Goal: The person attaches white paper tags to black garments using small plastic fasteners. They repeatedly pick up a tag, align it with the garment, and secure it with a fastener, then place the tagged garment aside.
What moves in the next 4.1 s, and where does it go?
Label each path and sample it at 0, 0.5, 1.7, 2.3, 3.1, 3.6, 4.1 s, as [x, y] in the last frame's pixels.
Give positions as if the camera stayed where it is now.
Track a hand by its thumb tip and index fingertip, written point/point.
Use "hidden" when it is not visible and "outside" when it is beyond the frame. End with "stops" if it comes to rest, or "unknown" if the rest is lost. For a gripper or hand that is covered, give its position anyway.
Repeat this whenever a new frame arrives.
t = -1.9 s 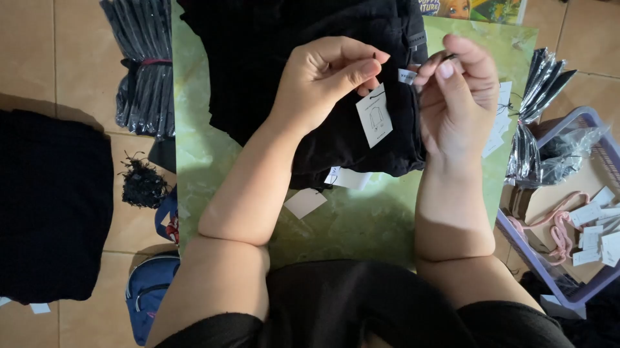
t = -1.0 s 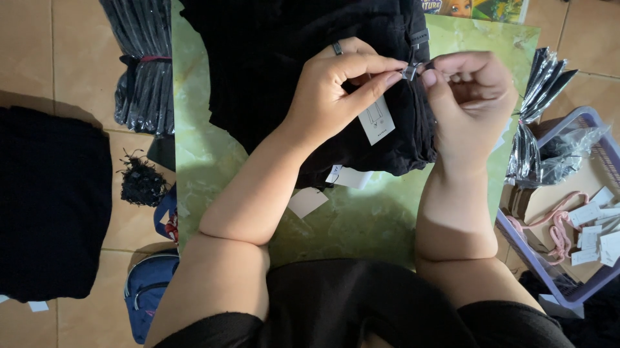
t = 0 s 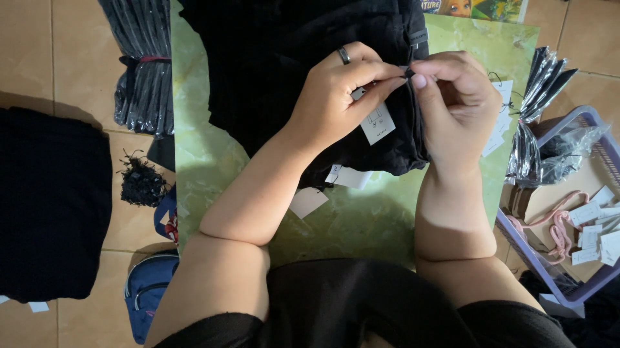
black garment: [325, 92] [323, 92] [323, 93] [323, 94] [324, 93] [324, 91] [337, 109]
left hand: [400, 81]/[404, 71] [401, 82]/[403, 71] [401, 83]/[402, 75] [402, 84]/[401, 75] [405, 87]/[400, 79] [403, 86]/[401, 75] [379, 115]/[399, 48]
right hand: [418, 69]/[416, 70] [417, 71]/[416, 70] [418, 72]/[417, 70] [413, 73]/[410, 74] [411, 75]/[408, 74] [405, 78]/[399, 79] [395, 125]/[395, 120]

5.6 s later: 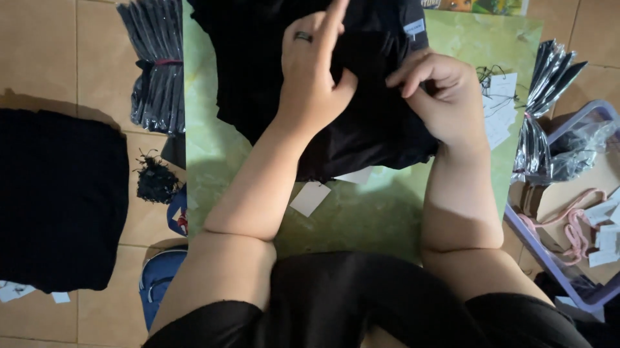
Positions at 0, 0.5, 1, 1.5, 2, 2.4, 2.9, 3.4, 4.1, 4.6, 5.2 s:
white paper tag with black string fastener: hidden hidden hidden hidden [506, 89] [489, 91] [518, 73] [511, 89] [389, 121] [397, 111] [429, 112]
black garment: [334, 82] [338, 84] [333, 82] [341, 87] [342, 89] [340, 91] [341, 91] [338, 92] [324, 90] stops
left hand: [340, 68]/outside [322, 59]/[322, 81] [332, 65]/[328, 94] [390, 92]/[395, 69] [379, 73]/[370, 75] [379, 75]/[372, 75] [379, 76]/[372, 77] [376, 76]/[372, 70] [372, 109]/[393, 79] [388, 105]/[384, 94] [386, 101]/[378, 98]
right hand: [405, 82]/[407, 97] [405, 62]/[409, 60] [359, 91]/[370, 83] [403, 73]/[398, 72] [526, 85]/[545, 83] [496, 80]/[508, 88] [535, 60]/[547, 41] [509, 53]/[511, 48] [392, 89]/[402, 86] [401, 75]/[407, 76] [434, 68]/[414, 75]

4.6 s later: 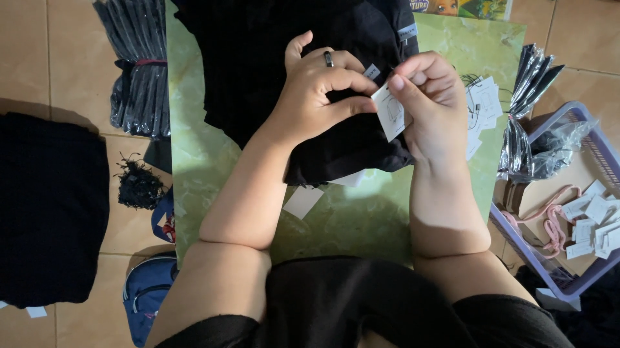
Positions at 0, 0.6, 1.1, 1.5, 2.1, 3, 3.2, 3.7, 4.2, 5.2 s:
white paper tag with black string fastener: [389, 112] [422, 114] [406, 118] [402, 100] [387, 102] [374, 102] stops
left hand: [381, 107]/[376, 95] [379, 103]/[370, 99] [374, 113]/[366, 113] [373, 111]/[365, 114] [366, 98]/[362, 101] [358, 67]/[365, 30] [357, 65]/[366, 35] [357, 65]/[367, 39] [357, 65]/[367, 41] [362, 71]/[369, 64]
right hand: [393, 77]/[399, 77] [427, 69]/[406, 76] [421, 85]/[420, 83] [430, 61]/[429, 57] [521, 42]/outside [374, 71]/[376, 76] [371, 73]/[371, 79] [369, 73]/[370, 79] [369, 75]/[370, 79] [367, 76]/[378, 70]

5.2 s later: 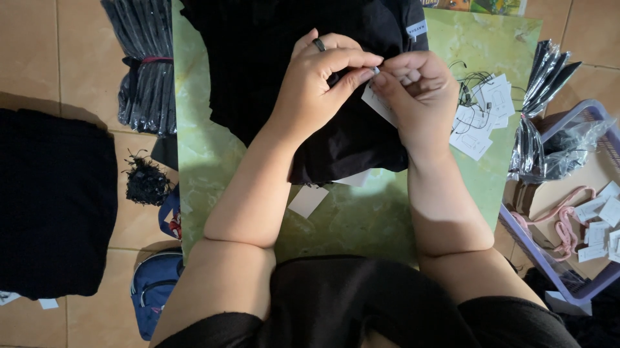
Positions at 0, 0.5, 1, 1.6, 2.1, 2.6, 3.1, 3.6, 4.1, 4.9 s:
white paper tag with black string fastener: [379, 102] [376, 103] [373, 104] [372, 103] [375, 104] [381, 104] [391, 84] [393, 82] [388, 77] [395, 92]
left hand: [370, 69]/[378, 63] [372, 83]/[373, 68] [376, 85]/[365, 17] [361, 68]/[368, 67] [363, 76]/[361, 74] [355, 65]/[349, 73] [344, 68]/[341, 73] [355, 66]/[362, 65] [366, 73]/[372, 56] [378, 82]/[364, 30]
right hand: [376, 75]/[387, 68] [370, 79]/[381, 72] [370, 81]/[367, 83] [377, 76]/[381, 75] [376, 78]/[380, 76] [387, 73]/[387, 70] [399, 84]/[390, 74] [391, 72]/[387, 58] [387, 67]/[384, 65] [416, 80]/[415, 83]

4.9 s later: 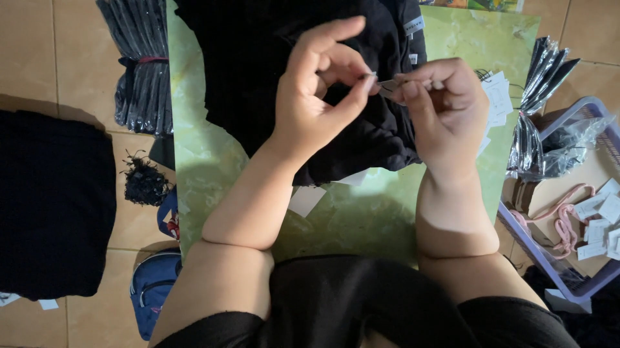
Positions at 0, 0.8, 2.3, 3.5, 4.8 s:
white paper tag with black string fastener: [390, 89] [389, 70] [383, 73] [388, 77] [300, 194]
black garment: [322, 92] [316, 93] [310, 92] [309, 95] [336, 118]
left hand: [372, 79]/[357, 26] [387, 99]/[395, 67] [381, 83]/[383, 85] [367, 89]/[369, 96] [348, 132]/[341, 130]
right hand: [411, 77]/[410, 80] [404, 81]/[402, 85] [394, 87]/[394, 91] [387, 95]/[402, 69] [411, 66]/[418, 53]

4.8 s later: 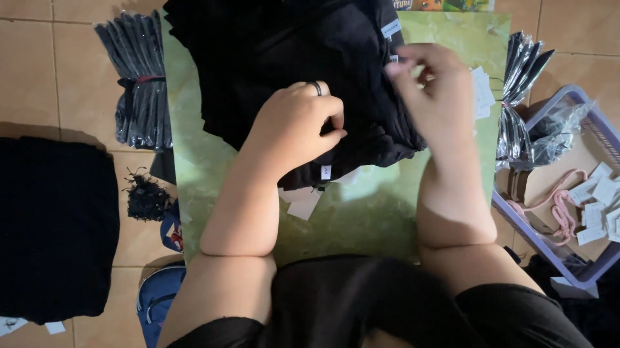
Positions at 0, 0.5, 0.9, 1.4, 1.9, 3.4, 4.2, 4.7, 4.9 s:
white paper tag with black string fastener: hidden hidden hidden hidden hidden [455, 130] [455, 136] [441, 141] [435, 144]
black garment: [325, 116] [340, 150] stops
black garment: hidden [325, 92] [320, 97] [324, 88] [321, 86] [318, 82] stops
left hand: [339, 131]/[332, 130] [336, 108]/[332, 93] [307, 101]/[315, 101] [370, 86]/[364, 64] [349, 97]/[318, 92] [344, 69]/[370, 69] [365, 80]/[372, 54] stops
right hand: [392, 65]/[397, 53] [369, 123]/[378, 142] [343, 154]/[350, 120] [395, 78]/[396, 89] [404, 72]/[407, 81] [437, 129]/[461, 120] [435, 138]/[463, 130] [438, 136]/[444, 125] [429, 126]/[436, 123]

